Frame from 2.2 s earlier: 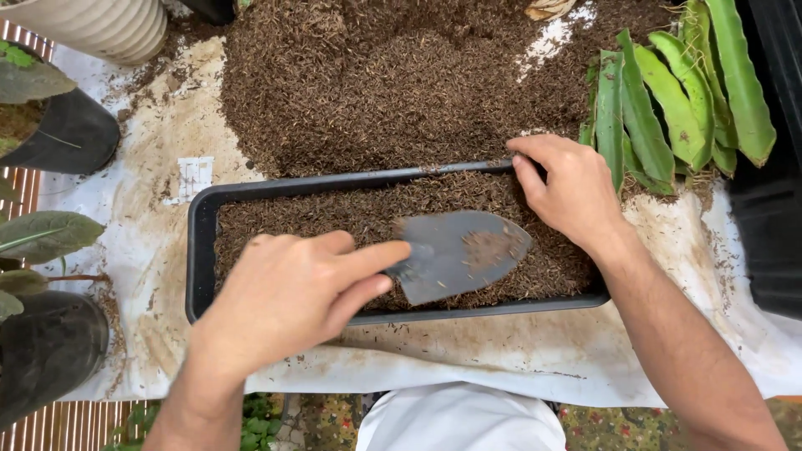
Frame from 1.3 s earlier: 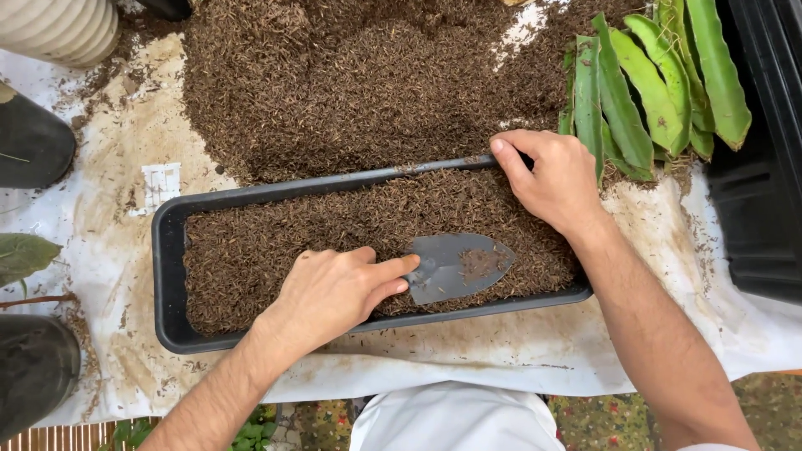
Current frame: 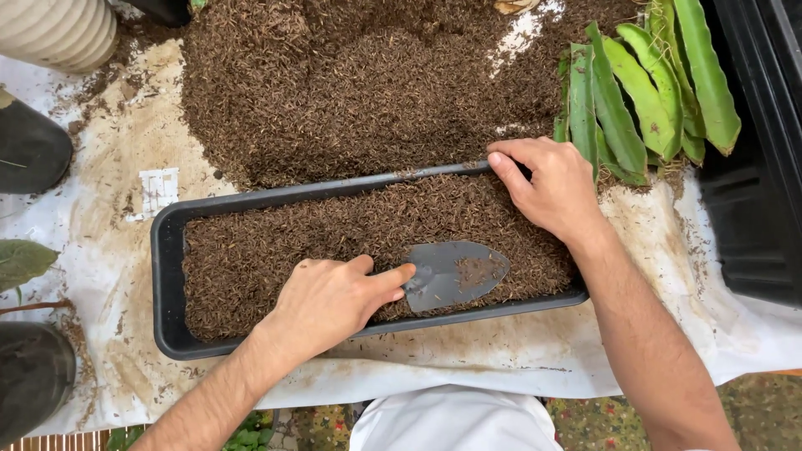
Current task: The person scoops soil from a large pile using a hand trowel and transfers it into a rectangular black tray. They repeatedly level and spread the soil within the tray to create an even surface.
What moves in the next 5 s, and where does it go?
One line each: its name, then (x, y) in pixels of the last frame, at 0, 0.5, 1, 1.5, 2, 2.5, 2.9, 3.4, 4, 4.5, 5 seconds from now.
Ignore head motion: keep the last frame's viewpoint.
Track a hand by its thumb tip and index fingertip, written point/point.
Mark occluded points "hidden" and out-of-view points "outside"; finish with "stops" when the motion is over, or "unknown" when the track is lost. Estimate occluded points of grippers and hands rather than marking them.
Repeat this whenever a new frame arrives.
gray metal hand trowel: (434, 276) (418, 279) (451, 266) (436, 269) (431, 229) (418, 235) (406, 243) (429, 217) (410, 225) (427, 207) (416, 212)
left hand: (400, 291)/(408, 275) (383, 297)/(390, 282) (419, 285)/(425, 267) (403, 288)/(414, 268) (401, 242)/(405, 230) (386, 253)/(392, 239) (376, 261)/(384, 243) (399, 228)/(399, 223) (379, 240)/(385, 229) (398, 220)/(399, 211) (385, 226)/(390, 216)

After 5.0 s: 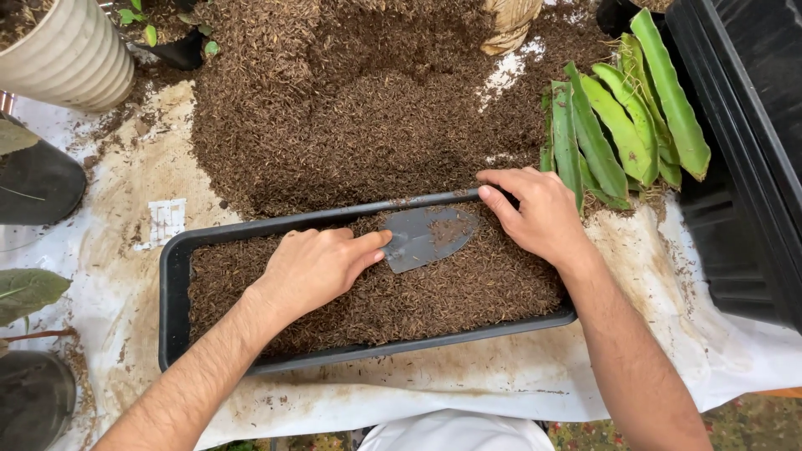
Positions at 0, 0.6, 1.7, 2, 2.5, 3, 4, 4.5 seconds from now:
gray metal hand trowel: (410, 239) (396, 246) (430, 255) (436, 254) (468, 246) (488, 256) (460, 263) (475, 275)
rectangular black planter tray: (368, 279) (372, 279) (373, 280) (381, 281) (413, 270) stops
left hand: (381, 253)/(386, 243) (366, 260)/(373, 244) (400, 271)/(408, 252) (408, 271)/(414, 256) (437, 262)/(445, 249) (462, 268)/(468, 254) (430, 276)/(435, 262) (441, 285)/(453, 271)
right hand: (481, 188)/(477, 176) (481, 186)/(477, 177) (476, 195)/(480, 188) (483, 196)/(487, 195) (529, 182)/(533, 182) (547, 172)/(541, 168) stops

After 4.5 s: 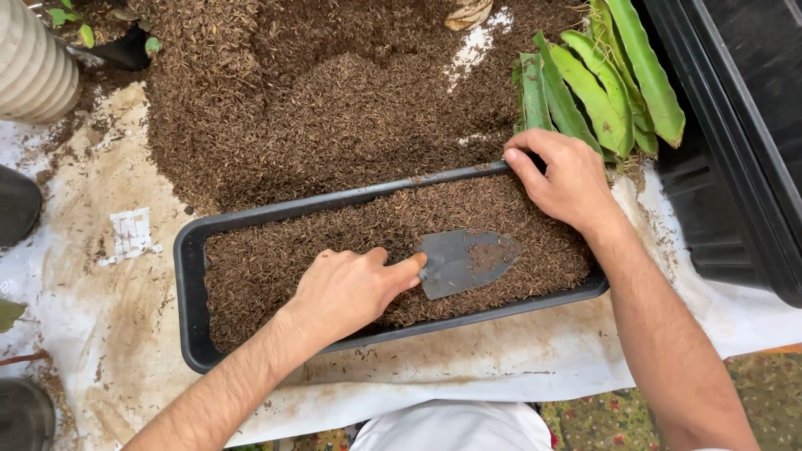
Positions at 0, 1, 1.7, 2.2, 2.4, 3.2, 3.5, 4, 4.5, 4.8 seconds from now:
gray metal hand trowel: (446, 264) (454, 264) (445, 276) (469, 278) (475, 286) (447, 286) (436, 283) (429, 261) (420, 261) (431, 221)
left hand: (411, 278)/(424, 262) (420, 287)/(425, 270) (412, 291)/(422, 277) (437, 291)/(446, 273) (437, 297)/(449, 281) (412, 301)/(418, 289) (401, 299)/(407, 282) (396, 279)/(411, 257) (387, 280)/(395, 260) (403, 239)/(413, 217)

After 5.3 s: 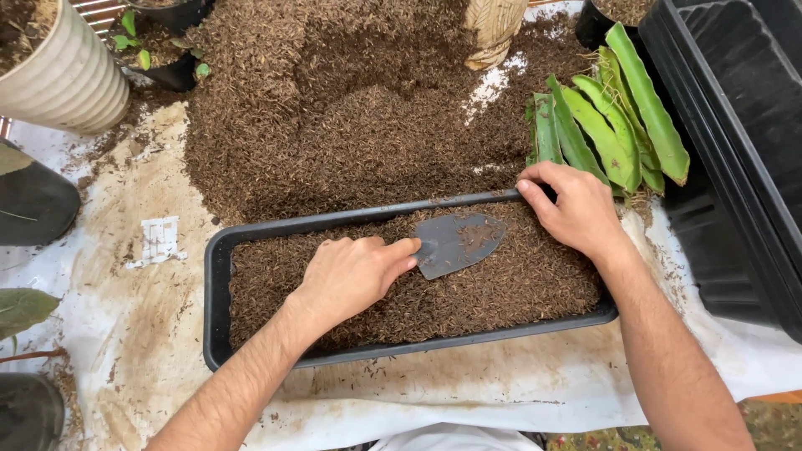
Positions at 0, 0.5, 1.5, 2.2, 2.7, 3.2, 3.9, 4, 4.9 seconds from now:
gray metal hand trowel: (437, 247) (374, 208) (360, 152) (367, 151) (373, 145) (372, 140) (350, 254) (347, 265) (314, 278)
left hand: (413, 261)/(413, 254) (344, 232)/(346, 228) (343, 152)/(346, 162) (353, 151)/(355, 155) (361, 140)/(361, 142) (357, 140)/(357, 145) (326, 251)/(329, 239) (324, 262)/(325, 250) (286, 286)/(290, 268)
right hand: (522, 183)/(520, 178) (508, 144)/(504, 145) (414, 110)/(407, 98) (416, 108)/(408, 97) (431, 107)/(417, 94) (437, 93)/(427, 80) (450, 209)/(430, 186) (449, 220)/(426, 199) (431, 226)/(408, 211)

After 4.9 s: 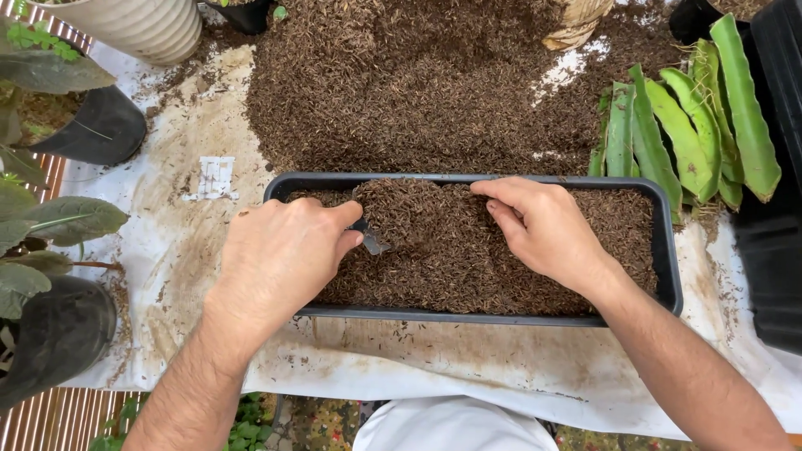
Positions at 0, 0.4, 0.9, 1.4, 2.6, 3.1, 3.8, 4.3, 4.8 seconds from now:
gray metal hand trowel: (372, 236) (354, 235) (324, 213) (344, 149) (388, 129) (400, 128) (419, 127) (425, 130) (434, 125)
left hand: (346, 238)/(350, 222) (327, 237)/(334, 227) (299, 244)/(298, 224) (318, 167)/(320, 154) (373, 138)/(366, 137) (385, 131)/(385, 126) (403, 125)/(406, 122) (414, 129)/(415, 123) (421, 121)/(423, 114)
right hand: (495, 203)/(473, 185) (498, 199)/(476, 182) (502, 188)/(486, 168) (529, 82)/(518, 70) (493, 75)/(490, 71) (487, 82)/(481, 76) (480, 87)/(474, 77) (484, 87)/(476, 79) (489, 85)/(479, 73)

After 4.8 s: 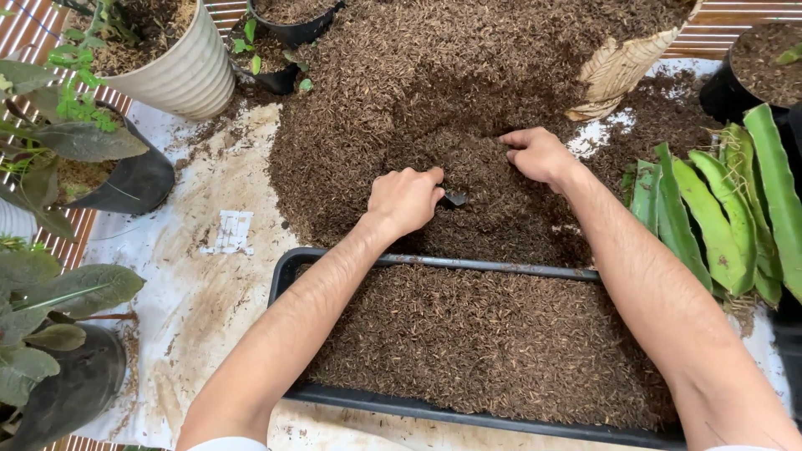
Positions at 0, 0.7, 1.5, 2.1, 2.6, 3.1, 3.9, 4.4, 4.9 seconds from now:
gray metal hand trowel: (451, 197) (439, 247) (397, 392) (364, 395) (333, 381) (315, 379) (405, 334) (447, 370) (442, 360)
rectangular black planter tray: (479, 346) (479, 346) (479, 346) (479, 346) (479, 346) (479, 346) (479, 319) stops
left hand: (438, 193)/(440, 184) (412, 250)/(415, 236) (372, 390)/(373, 376) (340, 399)/(320, 395) (307, 398)/(284, 402) (261, 403)/(250, 425) (363, 354)/(369, 325) (406, 383)/(426, 368) (405, 366)/(417, 354)
right hand: (509, 153)/(500, 140) (528, 198)/(512, 172) (506, 368)/(478, 336) (511, 366)/(478, 335) (529, 337)/(492, 315) (509, 297)/(491, 274) (522, 252)/(544, 256) (520, 246)/(538, 252) (520, 246)/(539, 252)

